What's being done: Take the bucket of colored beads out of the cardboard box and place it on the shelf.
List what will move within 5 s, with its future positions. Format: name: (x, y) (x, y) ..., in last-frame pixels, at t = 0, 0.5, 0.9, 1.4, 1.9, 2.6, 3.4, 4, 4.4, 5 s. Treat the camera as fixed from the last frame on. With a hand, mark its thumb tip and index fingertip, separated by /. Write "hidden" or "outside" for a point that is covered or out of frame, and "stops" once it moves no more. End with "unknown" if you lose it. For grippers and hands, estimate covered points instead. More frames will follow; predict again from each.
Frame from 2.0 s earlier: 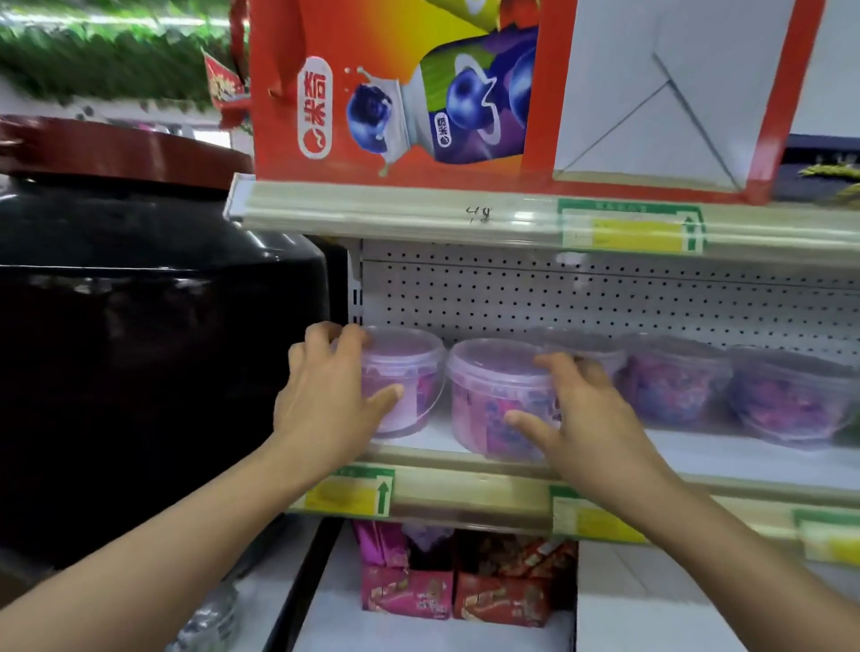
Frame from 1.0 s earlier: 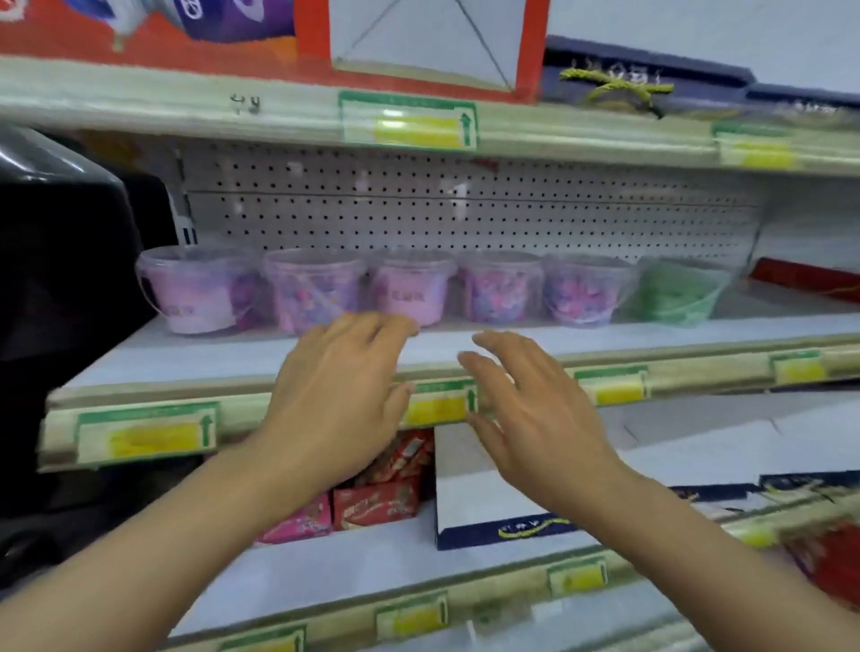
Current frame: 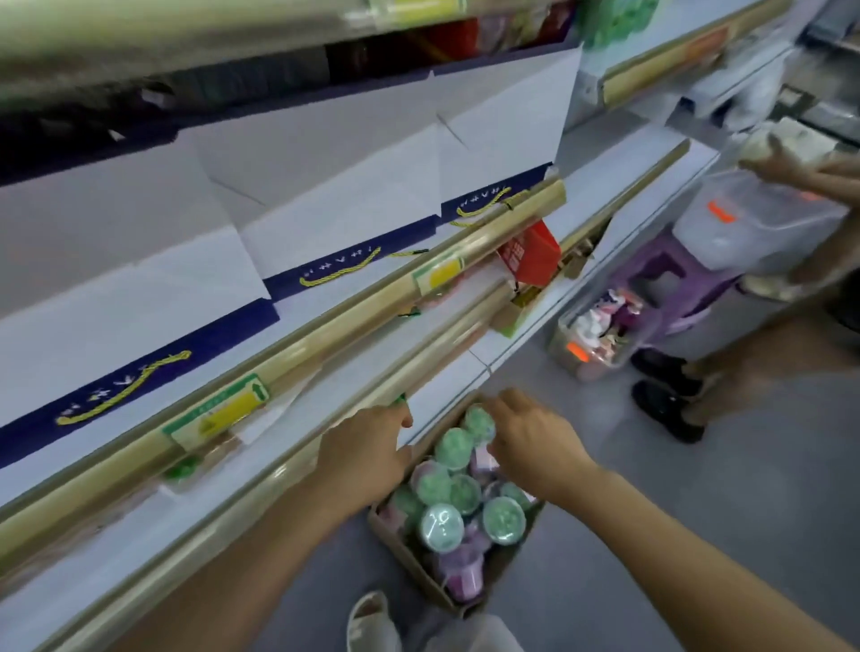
clear bucket of green beads: (431, 481) (431, 481) (431, 481) (431, 481) (434, 484) (433, 475) (446, 519) (422, 535) (414, 545) (417, 534)
clear bucket of green beads: (441, 527) (441, 527) (441, 527) (441, 527) (441, 527) (441, 527) (441, 527) (441, 527) (441, 525) (451, 501)
left hand: (418, 433)/(416, 407) (460, 417)/(450, 408) (502, 483)/(484, 480) (468, 537)/(448, 527) (433, 503)/(412, 493) (432, 493)/(433, 494) (452, 528)/(441, 527) (420, 543)/(413, 550) (414, 556)/(405, 564) (416, 549)/(410, 550)
right hand: (496, 438)/(490, 412) (530, 386)/(520, 362) (546, 417)/(528, 408) (502, 479)/(492, 464) (448, 480)/(439, 458) (452, 475)/(443, 466) (452, 500)/(449, 504) (437, 500)/(435, 498) (446, 519)/(452, 511) (454, 493)/(450, 479)

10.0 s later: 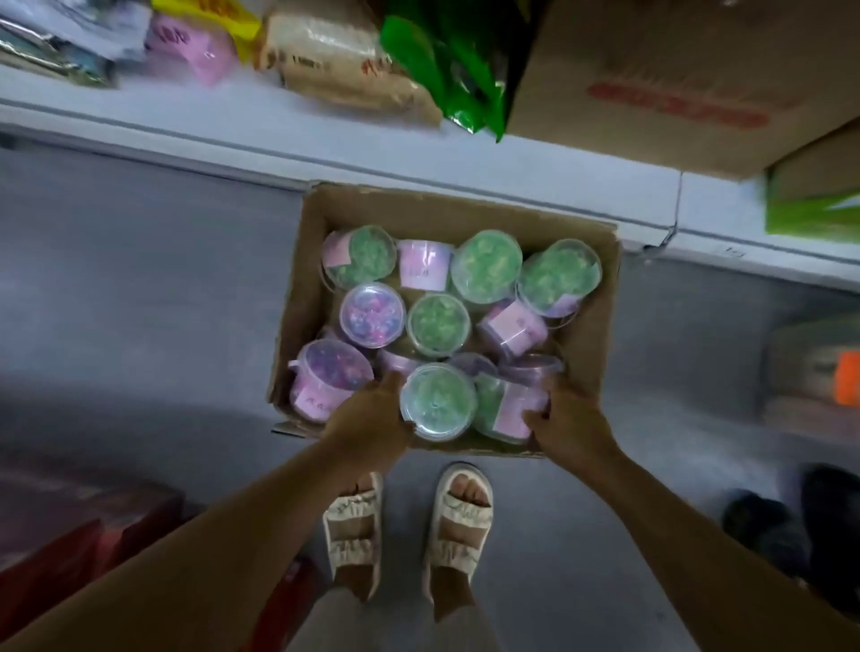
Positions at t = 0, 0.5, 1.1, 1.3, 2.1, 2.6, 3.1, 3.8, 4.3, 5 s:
clear bucket of green beads: (438, 401) (440, 401) (441, 376) (445, 385) (456, 368) hidden hidden hidden hidden hidden
clear bucket of green beads: (511, 409) (504, 410) (516, 351) (510, 355) (541, 346) hidden hidden hidden hidden hidden
left hand: (413, 418)/(403, 375) (421, 403)/(407, 392) (415, 357)/(413, 372) (424, 366)/(420, 374) (455, 353)/(413, 343) outside unknown
right hand: (521, 413)/(538, 388) (523, 387)/(525, 400) (535, 358)/(540, 369) (523, 353)/(536, 359) (547, 350)/(565, 338) unknown

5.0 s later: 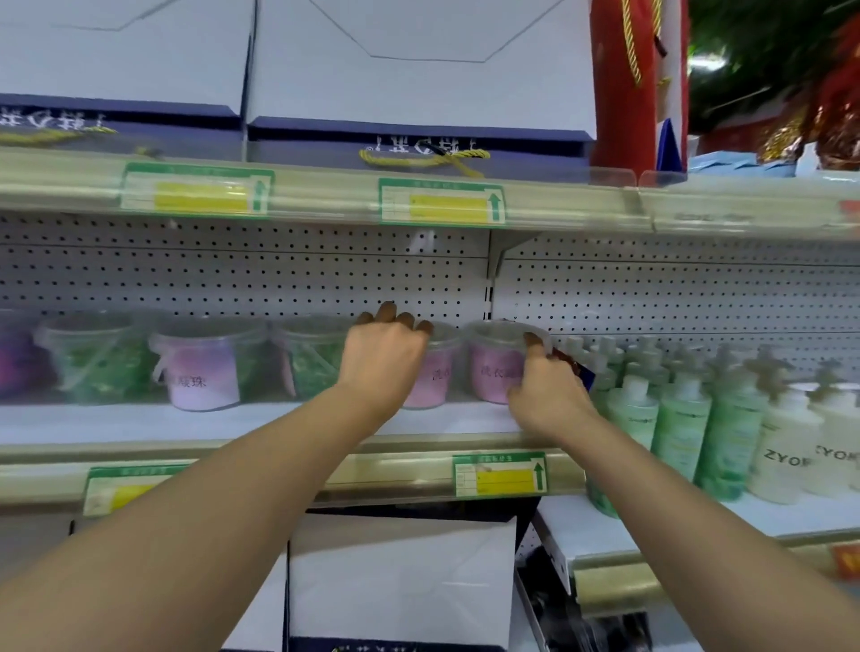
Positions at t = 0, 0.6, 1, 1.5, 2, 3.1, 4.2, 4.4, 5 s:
clear bucket of green beads: (427, 366) (413, 353) stops
left hand: (375, 393)/(395, 364) (341, 441)/(352, 374) outside/(189, 619) outside outside outside outside outside outside
right hand: (518, 384)/(528, 332) (436, 448)/(444, 382) outside/(288, 621) outside outside outside outside outside outside

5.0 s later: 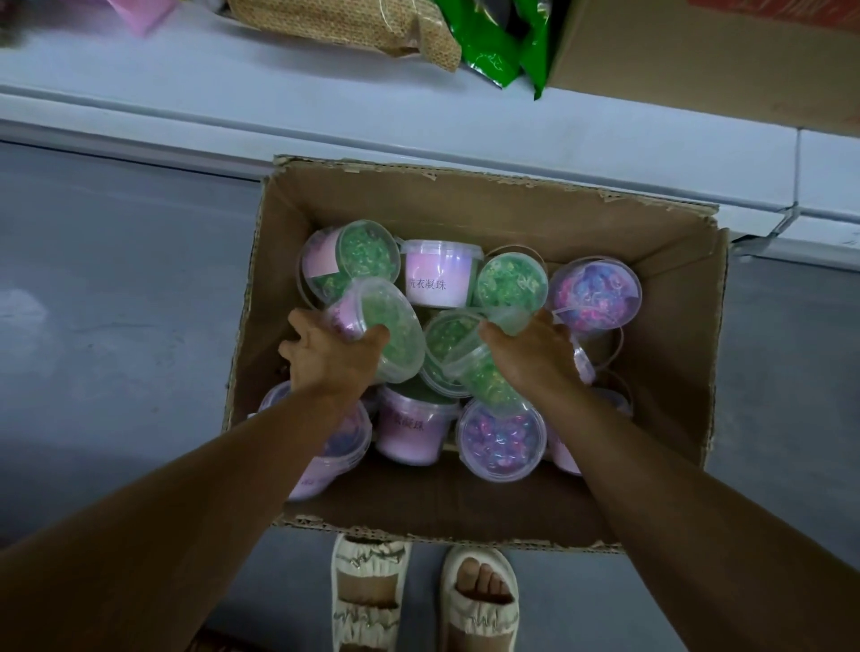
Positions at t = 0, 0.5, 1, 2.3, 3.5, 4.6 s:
clear bucket of green beads: (379, 328) (391, 362) hidden hidden hidden hidden
clear bucket of green beads: (494, 359) (524, 376) hidden hidden hidden hidden
left hand: (381, 326)/(321, 320) (389, 340)/(343, 339) (345, 66)/(241, 15) unknown
right hand: (483, 315)/(539, 306) (532, 374)/(571, 355) unknown

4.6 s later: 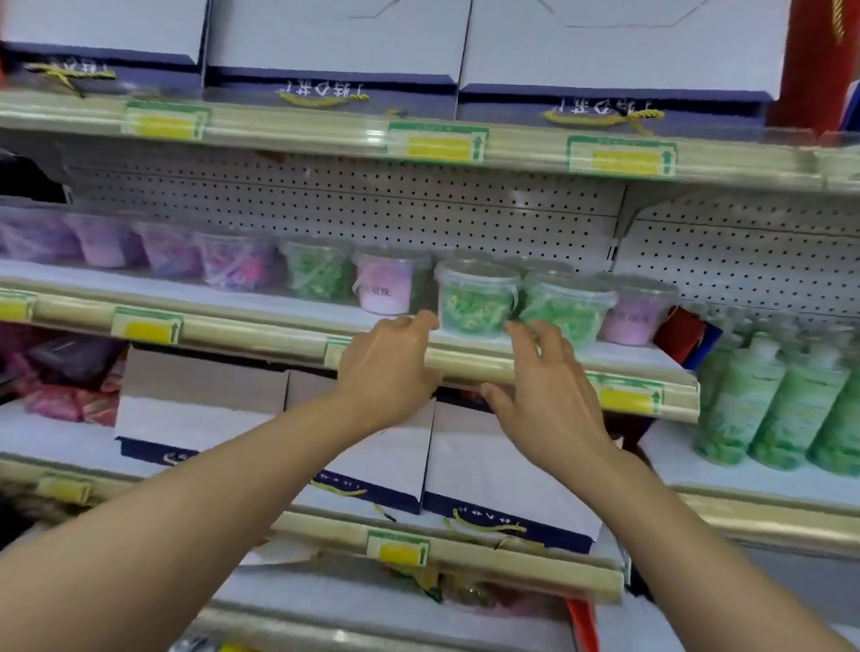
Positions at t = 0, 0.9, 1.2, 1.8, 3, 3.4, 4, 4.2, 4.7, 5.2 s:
left hand: (438, 362)/(436, 314) outside outside outside outside outside outside outside outside outside
right hand: (485, 379)/(507, 318) outside outside outside outside outside outside outside outside outside

